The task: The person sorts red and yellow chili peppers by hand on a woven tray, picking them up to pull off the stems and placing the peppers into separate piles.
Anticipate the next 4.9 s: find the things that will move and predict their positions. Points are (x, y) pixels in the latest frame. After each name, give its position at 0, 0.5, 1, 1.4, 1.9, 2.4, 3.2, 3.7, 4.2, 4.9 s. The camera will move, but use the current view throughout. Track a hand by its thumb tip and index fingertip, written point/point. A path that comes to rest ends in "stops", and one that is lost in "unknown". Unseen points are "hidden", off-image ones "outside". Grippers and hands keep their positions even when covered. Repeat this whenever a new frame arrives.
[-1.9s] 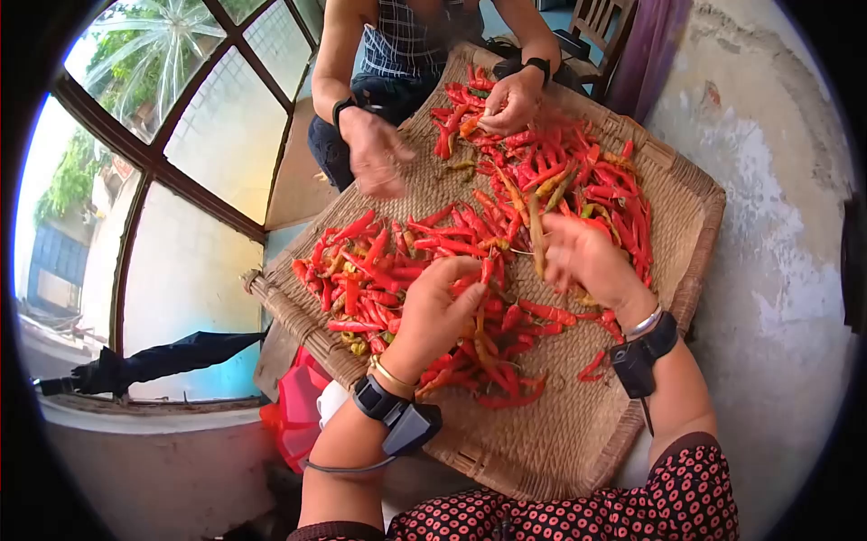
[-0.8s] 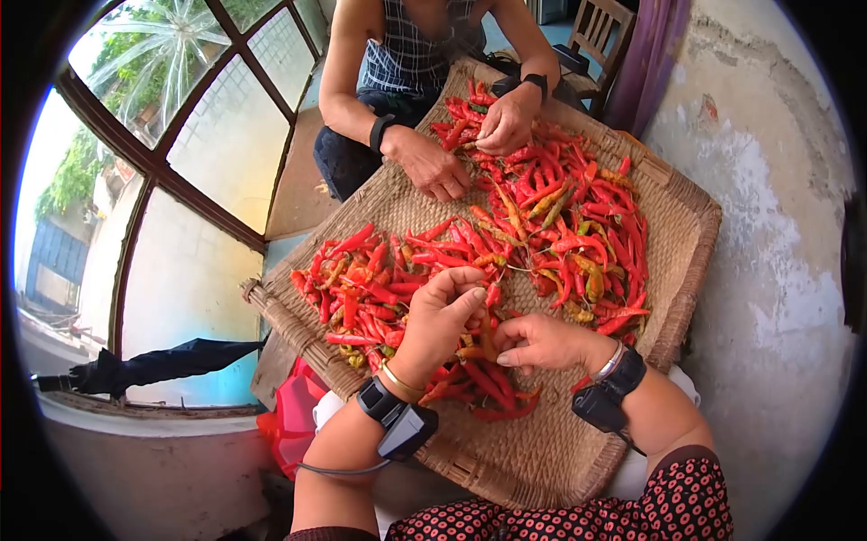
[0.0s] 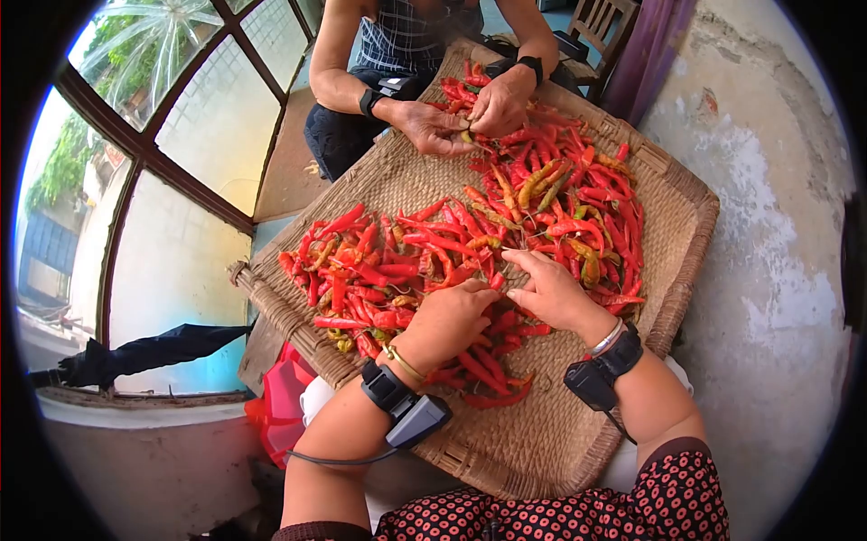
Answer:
red chili pepper: (504, 277) (532, 265) hidden hidden hidden hidden hidden hidden hidden hidden
long red chili pepper: hidden hidden hidden hidden (573, 228) (520, 240) (542, 195) (542, 195) (542, 195) hidden
curved orange chili pepper: (485, 242) (485, 242) (485, 242) (485, 242) (485, 242) (485, 242) (485, 242) (491, 268) (521, 266) (528, 225)
left hand: (486, 323)/(494, 298) (464, 275)/(466, 246) (445, 278)/(441, 264) (462, 295)/(462, 282) (474, 260)/(468, 253) (491, 284)/(485, 270) (502, 328)/(511, 305) (485, 301)/(479, 275) (502, 295)/(501, 273) (483, 293)/(477, 283)
right hand: (511, 285)/(507, 252) (570, 236)/(565, 218) (524, 303)/(519, 285) (533, 307)/(533, 302) (586, 233)/(589, 225) (530, 275)/(530, 263) (506, 287)/(497, 286) (538, 262)/(526, 254) (524, 279)/(517, 271) (505, 289)/(507, 271)

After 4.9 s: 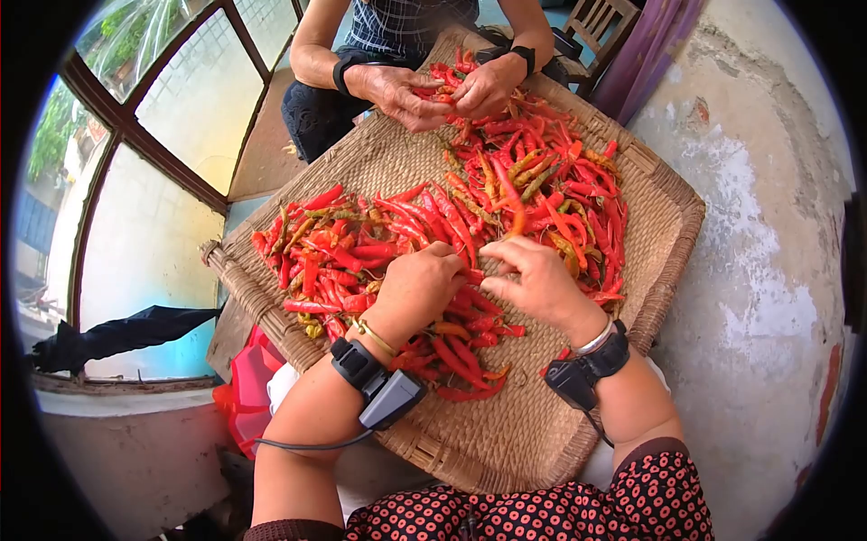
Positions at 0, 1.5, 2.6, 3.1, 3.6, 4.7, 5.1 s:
red chili pepper: (473, 276) (516, 251) hidden hidden hidden hidden hidden
red chili pepper: hidden hidden (495, 272) (561, 223) (567, 220) hidden hidden
red chili pepper: hidden hidden hidden (475, 279) (446, 239) hidden hidden
left hand: (461, 282)/(456, 272) (456, 299)/(447, 281) (453, 306)/(457, 291) (474, 294)/(474, 289) (436, 216)/(436, 224) (467, 284)/(468, 274) (488, 276)/(492, 274)
right hand: (486, 280)/(488, 261) (547, 258)/(549, 248) (528, 278)/(531, 275) (576, 258)/(586, 246) (560, 273)/(572, 263) (538, 288)/(549, 274) (522, 288)/(519, 265)

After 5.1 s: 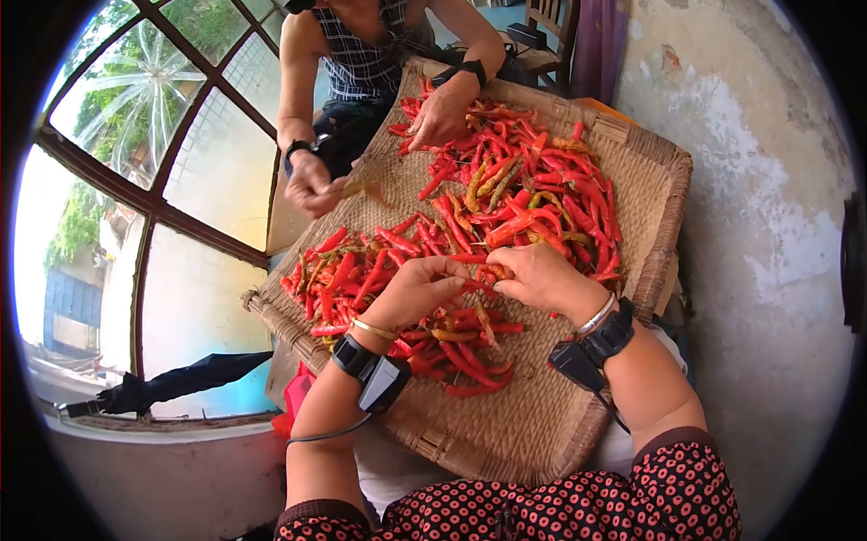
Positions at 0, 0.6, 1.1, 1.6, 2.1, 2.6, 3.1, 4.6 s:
plump red chili pepper: hidden (453, 291) (461, 285) (436, 182) (430, 175) hidden hidden hidden
left hand: (460, 281)/(467, 279) (448, 300)/(453, 274) (441, 288)/(450, 270) (440, 302)/(434, 288) (445, 277)/(447, 269) (437, 276)/(433, 272) (442, 286)/(441, 285) (421, 266)/(419, 256)
right hand: (499, 286)/(494, 265) (496, 248)/(495, 244) (458, 276)/(456, 267) (496, 200)/(496, 182) (479, 283)/(476, 261) (478, 232)/(476, 215) (477, 287)/(473, 268) (472, 266)/(457, 236)

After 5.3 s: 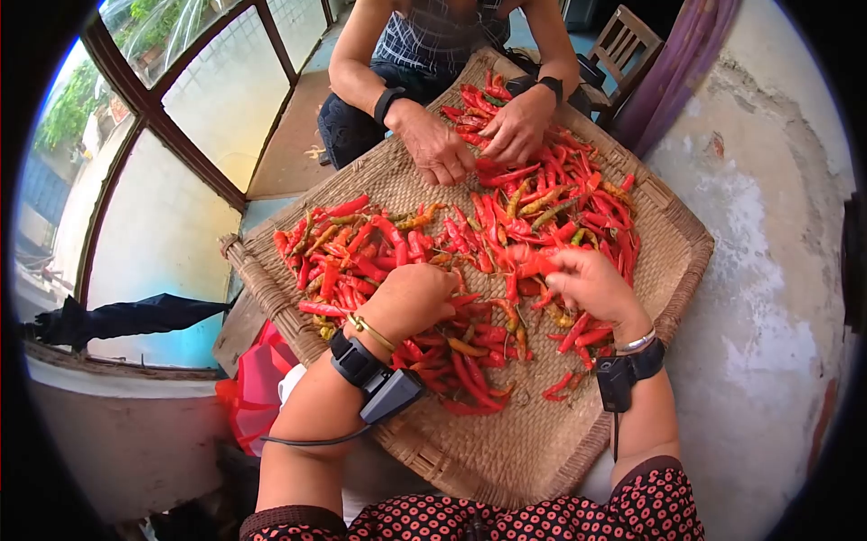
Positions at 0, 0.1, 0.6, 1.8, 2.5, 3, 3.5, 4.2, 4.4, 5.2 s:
curved red chili pepper: (536, 264) (529, 195) hidden hidden hidden hidden hidden hidden hidden hidden
left hand: (454, 309)/(447, 292) (453, 309)/(445, 294) (466, 318)/(459, 300) (480, 251)/(485, 261) (479, 314)/(481, 302) (458, 302)/(461, 297) (480, 247)/(481, 219) (492, 317)/(503, 298) (491, 325)/(498, 307) (475, 326)/(476, 306)
right hand: (544, 289)/(542, 287) (557, 247)/(554, 221) (517, 305)/(513, 282) (573, 252)/(566, 245) (516, 331)/(512, 306) (519, 334)/(512, 309) (519, 337)/(522, 329) (541, 269)/(540, 238) (517, 316)/(513, 295) (514, 341)/(517, 325)

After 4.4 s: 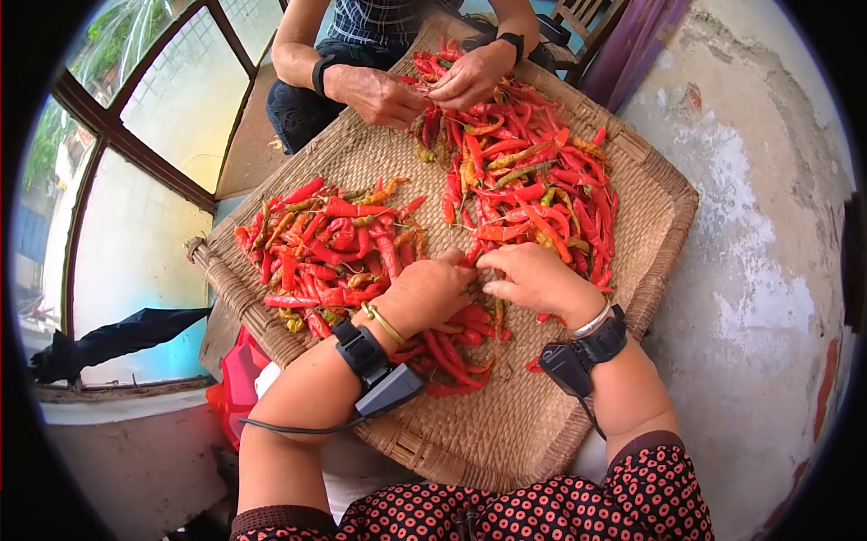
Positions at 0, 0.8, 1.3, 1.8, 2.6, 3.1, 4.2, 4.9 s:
yellow-orange chili pepper: hidden hidden hidden hidden (475, 260) (507, 184) (513, 189) hidden
yellow chili pepper: hidden hidden (449, 328) (449, 328) (449, 328) (449, 328) (449, 328) (456, 224)
left hand: (462, 299)/(467, 279) (444, 302)/(442, 281) (457, 329)/(447, 303) (443, 240)/(442, 220) (476, 285)/(467, 303) (455, 311)/(446, 295) (431, 330)/(423, 320) (436, 235)/(439, 246)
right hand: (487, 288)/(481, 266) (488, 314)/(489, 296) (485, 309)/(492, 297) (501, 271)/(499, 273) (497, 238)/(490, 227) (546, 191)/(545, 172) (466, 307)/(471, 294) (543, 295)/(553, 290)

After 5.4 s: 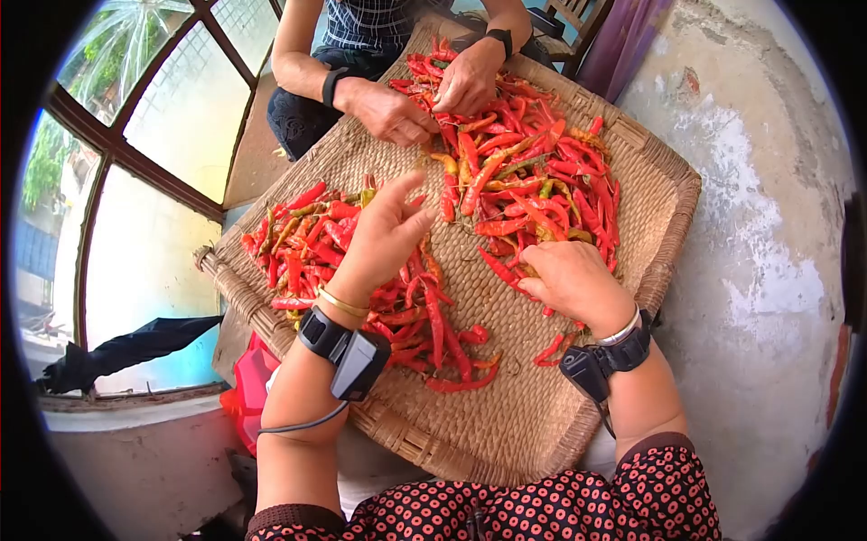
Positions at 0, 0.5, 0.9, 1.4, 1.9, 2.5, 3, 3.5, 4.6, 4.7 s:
slender orange chili pepper: hidden hidden (462, 261) (447, 226) (437, 235) (437, 235) (437, 235) hidden hidden hidden
thin red chili pepper: hidden hidden hidden hidden (468, 286) (475, 265) (462, 224) hidden hidden hidden
left hand: (430, 216)/(422, 178) (426, 266)/(424, 266) (465, 288)/(469, 275) (427, 297)/(427, 275) (455, 290)/(453, 281) (461, 261)/(458, 256) (430, 288)/(427, 283) (439, 217)/(439, 202) (422, 241)/(418, 234) (437, 248)/(435, 238)
right hand: (525, 284)/(539, 269) (498, 307)/(501, 285) (476, 295)/(488, 280) (500, 237)/(499, 213) (465, 303)/(472, 282) (477, 293)/(483, 288) (493, 295)/(494, 284) (494, 319)/(496, 313) (551, 255)/(559, 247) (535, 262)/(543, 252)

